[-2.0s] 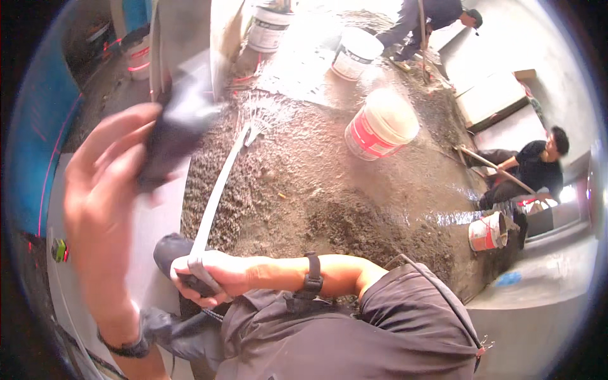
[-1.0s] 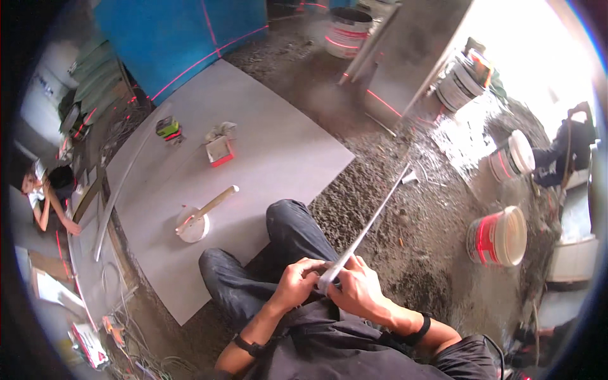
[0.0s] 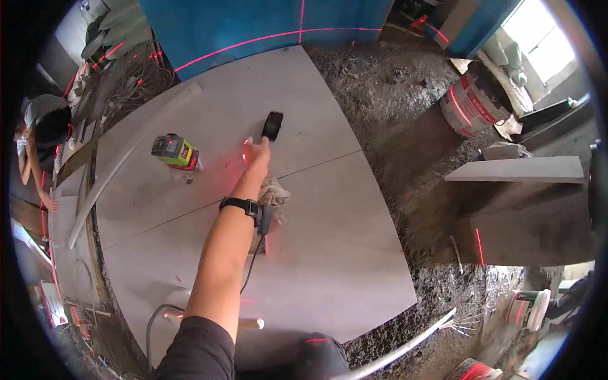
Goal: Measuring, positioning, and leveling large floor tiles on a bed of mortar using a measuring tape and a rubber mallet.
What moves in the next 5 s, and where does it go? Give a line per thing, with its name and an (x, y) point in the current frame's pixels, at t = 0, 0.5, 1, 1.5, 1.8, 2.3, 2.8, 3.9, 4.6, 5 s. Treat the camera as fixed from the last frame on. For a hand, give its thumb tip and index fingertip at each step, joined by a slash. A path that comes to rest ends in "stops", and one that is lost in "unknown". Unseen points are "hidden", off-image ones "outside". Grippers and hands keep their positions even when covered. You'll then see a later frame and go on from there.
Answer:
round-headed mallet with wooden handle: (181, 313) (181, 313) (181, 313) (181, 313) (190, 323) (255, 276) (224, 317) (191, 338) (181, 339) (187, 346)
measuring tape strip: (404, 349) (412, 357) outside hidden outside outside outside outside stops
black tape measure case: (273, 125) (290, 116) (290, 116) (290, 116) (290, 116) hidden hidden hidden hidden hidden
left hand: (261, 140)/(255, 140) (349, 371)/(347, 364) outside outside outside (146, 379)/outside (146, 377)/(147, 378) (147, 377)/(150, 377) stops

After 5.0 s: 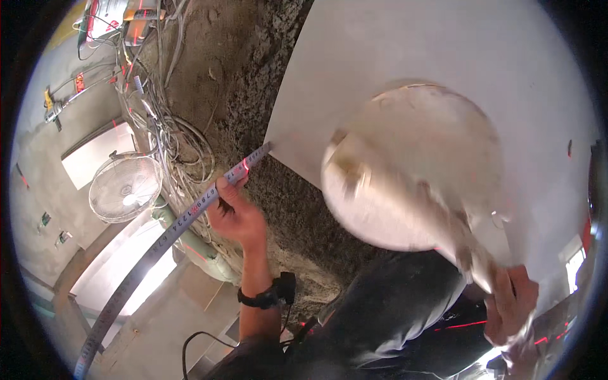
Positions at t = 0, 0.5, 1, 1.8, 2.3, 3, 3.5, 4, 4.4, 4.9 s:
round-headed mallet with wooden handle: (413, 185) (433, 169) (379, 191) (425, 212) (478, 195) (483, 177) (482, 173) (452, 166) (446, 155) (434, 159)
measuring tape strip: (166, 239) (167, 229) (158, 230) (152, 239) (156, 231) (141, 230) (136, 235) (132, 241) (134, 243) (141, 241)
left hand: (221, 181)/(228, 177) (222, 174)/(232, 171) (215, 175)/(224, 173) (211, 177)/(221, 175) (225, 170)/(235, 167) (212, 171)/(222, 168) (220, 170)/(231, 168) (211, 177)/(222, 173) (219, 171)/(229, 168) (219, 175)/(232, 172)
right hand: (493, 292)/(492, 258) (490, 266)/(496, 256) (480, 293)/(477, 273) (500, 299)/(508, 282) (520, 282)/(523, 260) (525, 272)/(531, 241) (524, 271)/(531, 242) (510, 282)/(518, 255) (519, 274)/(525, 241) (508, 291)/(518, 266)

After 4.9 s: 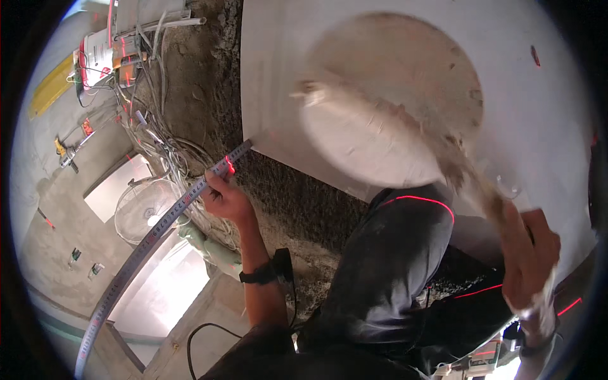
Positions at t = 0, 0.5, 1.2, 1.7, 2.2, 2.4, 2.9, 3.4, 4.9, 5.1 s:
round-headed mallet with wooden handle: (399, 119) (418, 125) (419, 125) (477, 162) (477, 151) (501, 177) (463, 145) (487, 157) (487, 147) (492, 154)
measuring tape strip: (152, 237) (159, 233) (163, 233) (161, 208) (168, 200) (170, 201) (169, 205) (170, 203) (157, 234) (167, 232)
left hand: (208, 175)/(220, 172) (206, 176)/(220, 171) (214, 174)/(225, 172) (274, 124)/(270, 122) (273, 125)/(267, 121) (277, 121)/(274, 118) (277, 123)/(273, 119) (284, 118)/(281, 115) (236, 156)/(239, 155) (236, 154)/(240, 154)
right hand: (504, 237)/(502, 201) (504, 209)/(493, 167) (498, 212)/(489, 175) (483, 241)/(502, 216) (478, 237)/(493, 213) (481, 272)/(502, 259) (477, 238)/(486, 208) (477, 267)/(497, 251) (513, 240)/(521, 209) (516, 244)/(524, 216)

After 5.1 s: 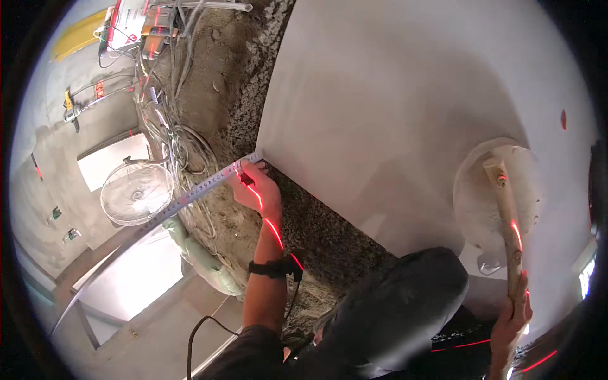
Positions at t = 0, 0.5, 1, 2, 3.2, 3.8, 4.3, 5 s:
round-headed mallet with wooden handle: (503, 209) (504, 214) (500, 215) hidden (516, 252) (524, 258) (538, 282) (538, 282)
measuring tape strip: (152, 223) (158, 214) (155, 216) hidden hidden hidden hidden outside
left hand: (244, 159)/(248, 160) (247, 157)/(249, 164) (246, 159)/(248, 165) (525, 356)/(540, 346) (511, 267)/(502, 249) (511, 262)/(498, 251) unknown
right hand: (510, 299)/(523, 272) (510, 311)/(525, 286) (511, 312)/(524, 286) unknown

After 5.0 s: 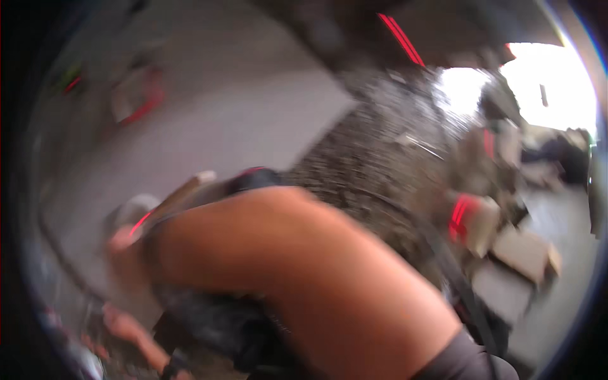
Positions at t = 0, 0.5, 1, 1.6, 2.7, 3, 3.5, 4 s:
round-headed mallet with wooden handle: (147, 217) (166, 185) (236, 124) (261, 113) (266, 98) (281, 107) (281, 100) (292, 121)
measuring tape strip: (71, 271) (90, 243) stops
left hand: (110, 307)/(108, 304) (132, 268)/(121, 274) (203, 179)/(165, 153) (201, 178)/(163, 151) (197, 180)/(156, 153) (201, 155)/(171, 135) (190, 32)/(171, 22) (190, 36)/(172, 26)
right hand: (206, 276)/(197, 261) (214, 161)/(217, 146) (276, 166)/(287, 167) (293, 171)/(307, 171) (297, 163)/(309, 164) (300, 162)/(313, 162) (305, 155)/(316, 154) (306, 163)/(317, 163)

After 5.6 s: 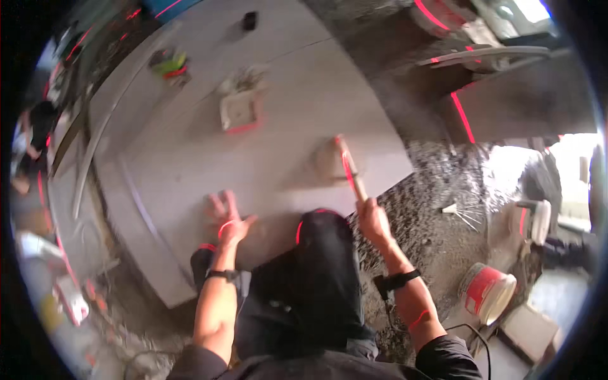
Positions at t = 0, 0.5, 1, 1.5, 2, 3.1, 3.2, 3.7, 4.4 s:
round-headed mallet with wooden handle: (343, 164) (346, 162) (356, 160) (351, 157) (355, 152) (360, 148) (347, 154) (304, 175) (223, 236)
measuring tape strip: (144, 217) (144, 217) (163, 235) (193, 313) (238, 309) (222, 296) (185, 300) (145, 235) (145, 246)
left hand: (245, 219)/(217, 197) (228, 222)/(219, 202) (182, 266)/(180, 262) (230, 306)/(220, 305) (254, 289)/(242, 291) (234, 283)/(227, 281) (203, 285)/(197, 280) (168, 274)/(166, 270) (236, 244)/(215, 230)
right hand: (359, 203)/(367, 209) (363, 194)/(369, 194) (374, 191)/(380, 193) (376, 189)/(381, 187) (382, 192)/(386, 182) (382, 190)/(386, 181) (377, 190)/(381, 185) (332, 214)/(331, 208) (284, 295)/(290, 290)

